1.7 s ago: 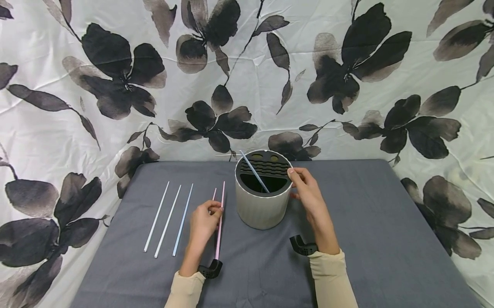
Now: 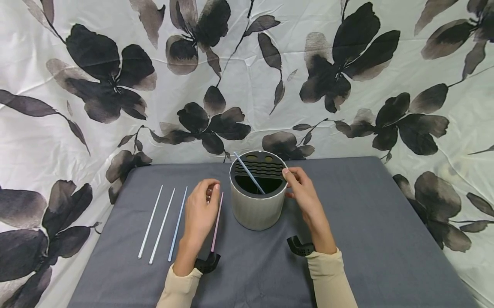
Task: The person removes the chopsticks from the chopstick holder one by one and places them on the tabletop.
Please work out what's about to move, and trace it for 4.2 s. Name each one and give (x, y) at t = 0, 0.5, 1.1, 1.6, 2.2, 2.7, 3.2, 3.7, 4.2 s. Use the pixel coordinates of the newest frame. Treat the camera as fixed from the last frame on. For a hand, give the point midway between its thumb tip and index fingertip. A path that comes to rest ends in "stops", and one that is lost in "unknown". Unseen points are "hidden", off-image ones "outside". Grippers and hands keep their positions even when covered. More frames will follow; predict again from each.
blue chopstick: (253, 178) (253, 178) (255, 179) (257, 179) (252, 163) (234, 164) (208, 186) (191, 210) (193, 218)
left hand: (225, 185) (243, 170) (262, 176) (265, 177) (261, 158) (244, 158) (219, 171) (202, 194) (200, 204)

